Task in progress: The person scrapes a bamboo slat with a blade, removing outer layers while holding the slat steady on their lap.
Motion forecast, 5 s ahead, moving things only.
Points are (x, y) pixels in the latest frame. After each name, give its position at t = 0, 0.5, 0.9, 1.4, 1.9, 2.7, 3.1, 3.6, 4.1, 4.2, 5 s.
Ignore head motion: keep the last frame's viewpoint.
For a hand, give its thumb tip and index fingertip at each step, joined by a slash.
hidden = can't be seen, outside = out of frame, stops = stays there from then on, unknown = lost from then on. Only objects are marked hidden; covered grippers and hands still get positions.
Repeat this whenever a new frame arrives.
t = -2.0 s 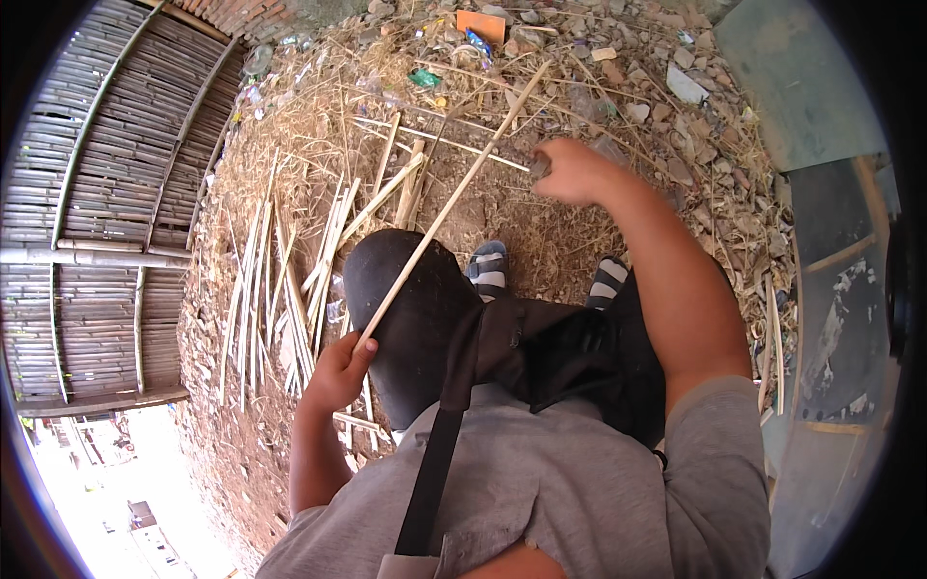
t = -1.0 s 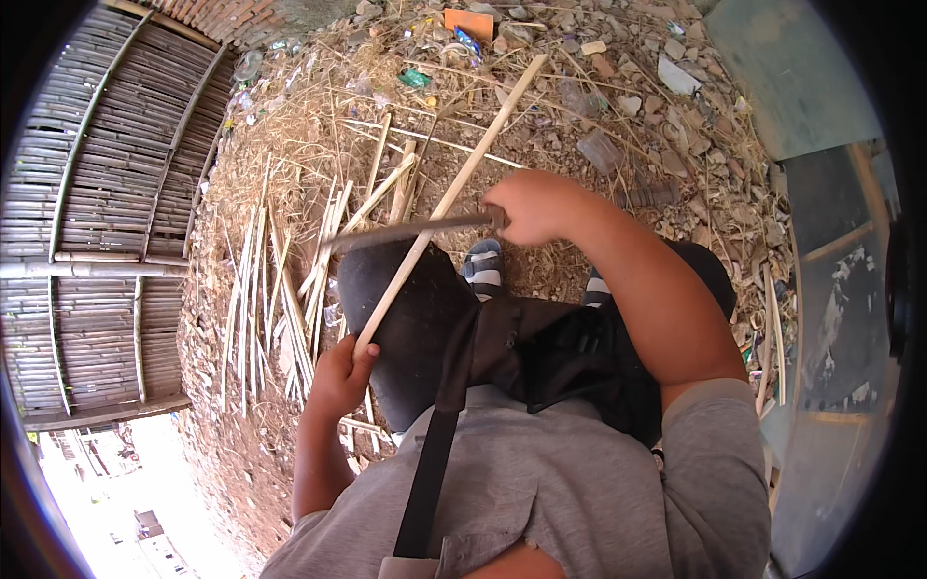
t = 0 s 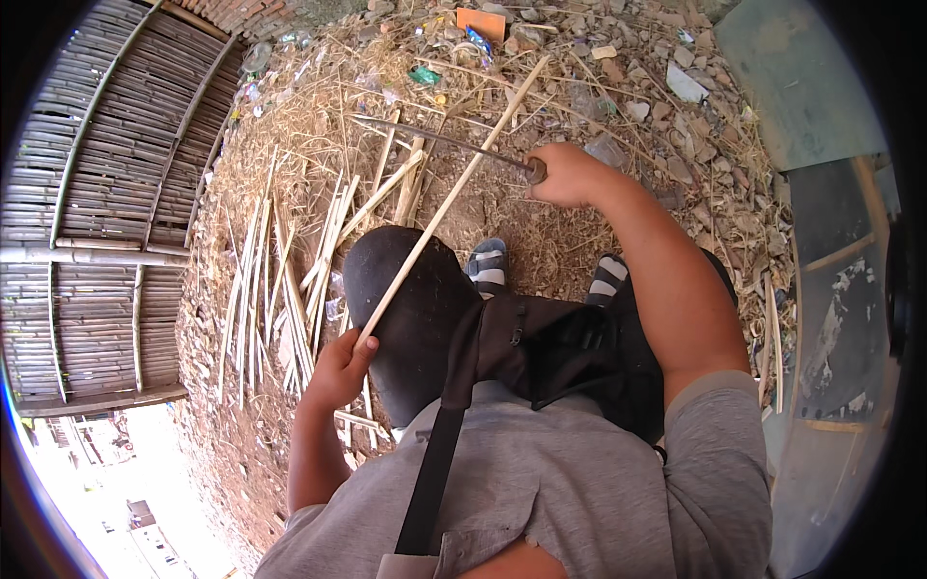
long machete blade: (456, 143) (459, 139) (440, 164) (412, 235) (446, 194) (460, 148) (471, 138) (450, 135) (444, 151) (412, 239) (430, 170)
right hand: (528, 201)/(527, 190) (530, 192)/(532, 172) (528, 207)/(521, 193) (508, 227)/(502, 205) (527, 210)/(521, 198) (538, 208)/(537, 188) (536, 191)/(544, 176) (523, 195)/(532, 181) (516, 200)/(527, 185) (507, 230)/(512, 208) (514, 202)/(519, 185)

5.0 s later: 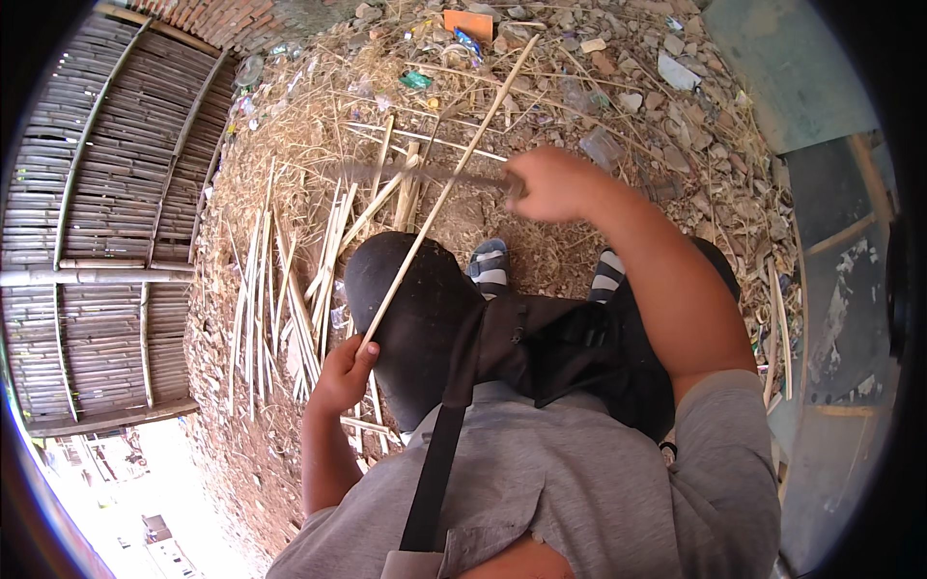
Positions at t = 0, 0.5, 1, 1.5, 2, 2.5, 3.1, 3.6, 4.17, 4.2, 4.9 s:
long machete blade: (427, 174) (414, 231) (415, 240) (459, 148) (462, 112) (444, 144) (403, 266) (413, 220) (455, 121) (455, 117) (408, 254)
right hand: (512, 202)/(517, 184) (510, 224)/(513, 201) (517, 227)/(517, 209) (535, 200)/(536, 183) (531, 178)/(537, 164) (525, 198)/(530, 183) (502, 230)/(501, 216) (512, 214)/(510, 203) (526, 191)/(527, 176) (527, 186)/(528, 172) (511, 235)/(508, 218)

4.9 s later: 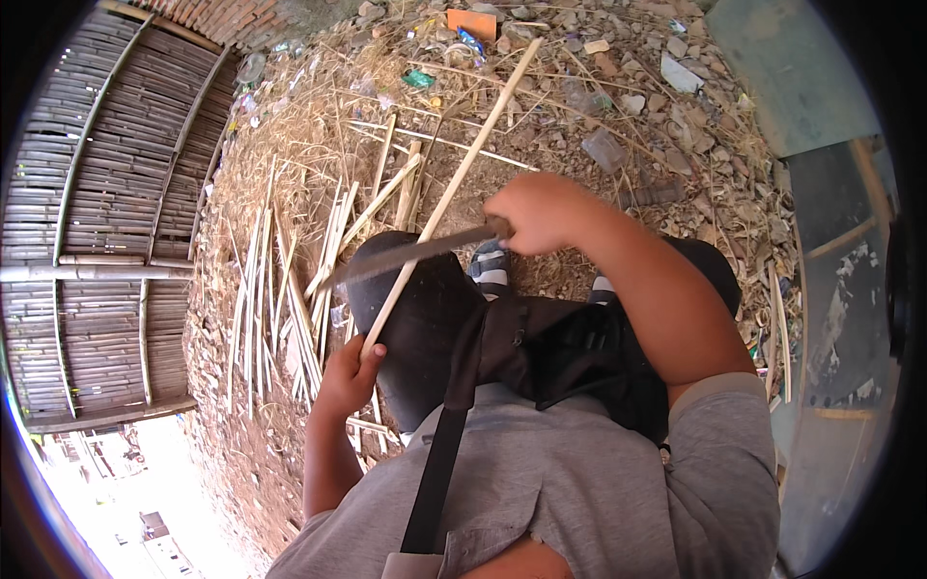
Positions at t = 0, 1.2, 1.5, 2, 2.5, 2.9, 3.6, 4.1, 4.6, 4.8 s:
long machete blade: (413, 252) (452, 156) (468, 120) (464, 146) (602, 52) (568, 59) (639, 23) (631, 79) (620, 76) (621, 84)
pale bamboo slat: (449, 193) (446, 190) (447, 193) (446, 191) (426, 181) (260, 249) stops
left hand: (381, 343)/(374, 357) (380, 342)/(374, 359) (382, 342)/(376, 357) (383, 341)/(373, 358) (349, 352)/(343, 364) (222, 327)/(194, 332) (388, 336)/(367, 333) (399, 310)/(393, 303) (397, 303)/(392, 304) (391, 303)/(384, 308)
right hand: (516, 235)/(514, 218) (522, 201)/(522, 177) (539, 198)/(543, 180) (528, 201)/(533, 181) (591, 117)/(599, 119) (573, 122)/(584, 126) (654, 120)/(673, 121) (654, 151)/(668, 149) (646, 152)/(661, 149) (648, 157)/(661, 154)

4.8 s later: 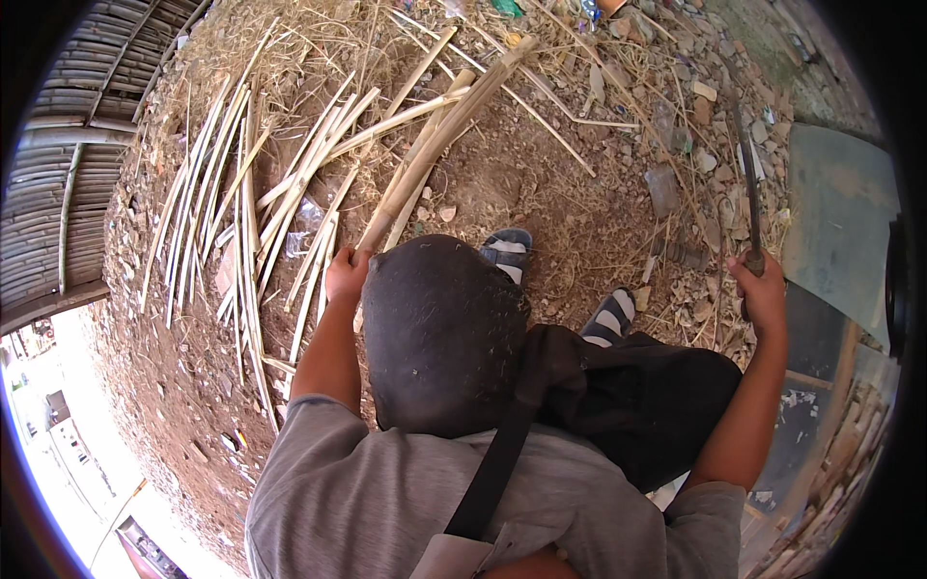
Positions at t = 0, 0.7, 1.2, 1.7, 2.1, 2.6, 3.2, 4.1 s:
long machete blade: (750, 181) (737, 202) (729, 185) (718, 179) (694, 169) (513, 250) (616, 146) (560, 185)
tan bamboo slat: (408, 207) (408, 207) (408, 207) (413, 197) (392, 206) (743, 442) (730, 421) (718, 400)
wide split bamboo piece: (436, 145) (350, 195) (527, 190) stops
left hand: (367, 254)/(354, 254) (311, 272)/(267, 259) (382, 277)/(363, 268) (380, 278)/(364, 272) (333, 277)/(322, 276) (355, 363)/(357, 381) (385, 366)/(367, 377) (381, 365)/(363, 375)
right hand: (732, 261)/(742, 264) (726, 271)/(737, 267) (723, 259)/(734, 263) (716, 258)/(728, 256) (704, 262)/(716, 244) (613, 310)/(623, 286) (660, 250)/(654, 234) (646, 262)/(639, 243)

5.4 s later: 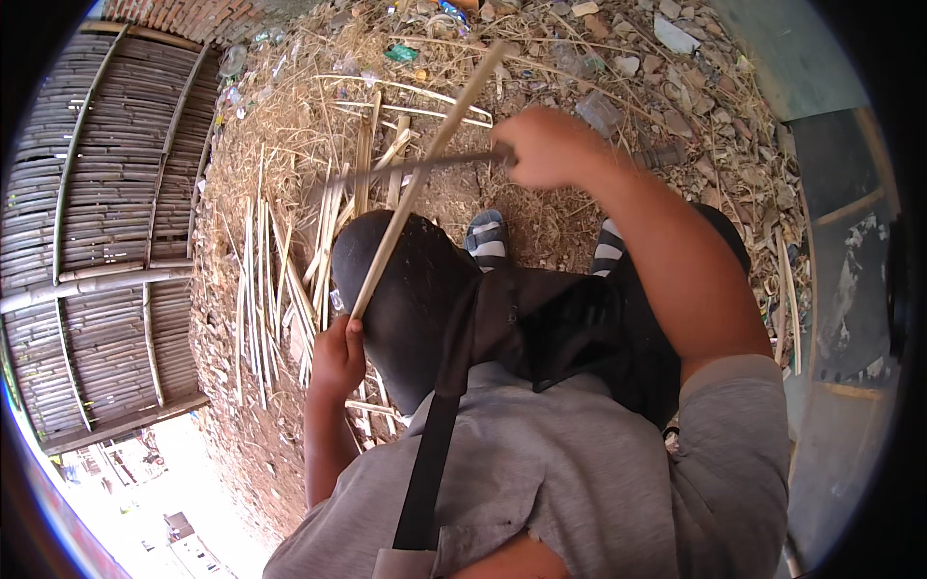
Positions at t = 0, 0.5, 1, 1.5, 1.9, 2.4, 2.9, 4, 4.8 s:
long machete blade: (410, 166) (460, 76) (488, 56) (445, 74) (459, 64) (420, 129) (446, 40) (393, 220) (444, 147)
tan bamboo slat: (420, 177) (420, 176) (423, 174) (423, 169) (421, 171) (421, 174) (428, 178) stops
left hand: (356, 319)/(356, 339) (355, 316)/(356, 335) (354, 317)/(355, 337) (352, 316)/(357, 339) (350, 316)/(356, 338) (349, 316)/(358, 342) (356, 321)/(359, 338) (370, 335)/(361, 356) (366, 329)/(357, 347)
right hand: (527, 162)/(519, 152) (539, 137)/(533, 129) (550, 122)/(545, 106) (532, 134)/(531, 118) (533, 133)/(535, 115) (512, 161)/(515, 149) (506, 135)/(516, 129) (495, 205)/(502, 182) (525, 173)/(515, 159)

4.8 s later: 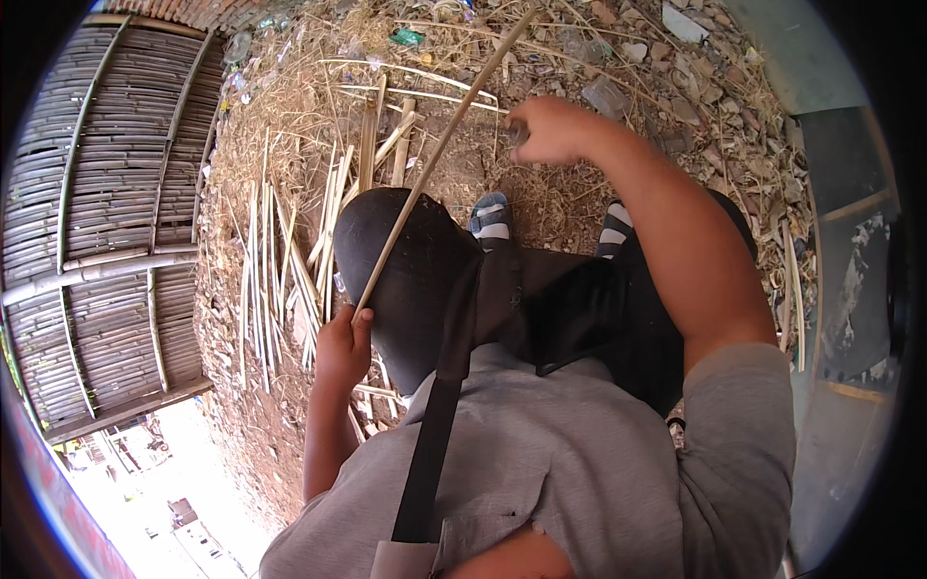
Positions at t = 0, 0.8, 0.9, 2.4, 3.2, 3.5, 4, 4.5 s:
long machete blade: (442, 127) (489, 57) (477, 63) (395, 174) (412, 184) (409, 157) (399, 196) (446, 97)
tan bamboo slat: (433, 159) (402, 196) (395, 204) (427, 157) (441, 163) (433, 157) stops
left hand: (365, 310)/(356, 329) (338, 305)/(371, 337) (327, 305)/(370, 338) (363, 314)/(355, 333) (362, 311)/(354, 332) (362, 312)/(353, 333) (370, 315)/(356, 330) (370, 314)/(359, 331)
right hand: (524, 152)/(514, 139) (500, 120)/(510, 111) (484, 124)/(497, 120) (493, 176)/(487, 156) (511, 181)/(505, 152) (503, 171)/(502, 145) (506, 183)/(504, 167) (527, 142)/(525, 121)

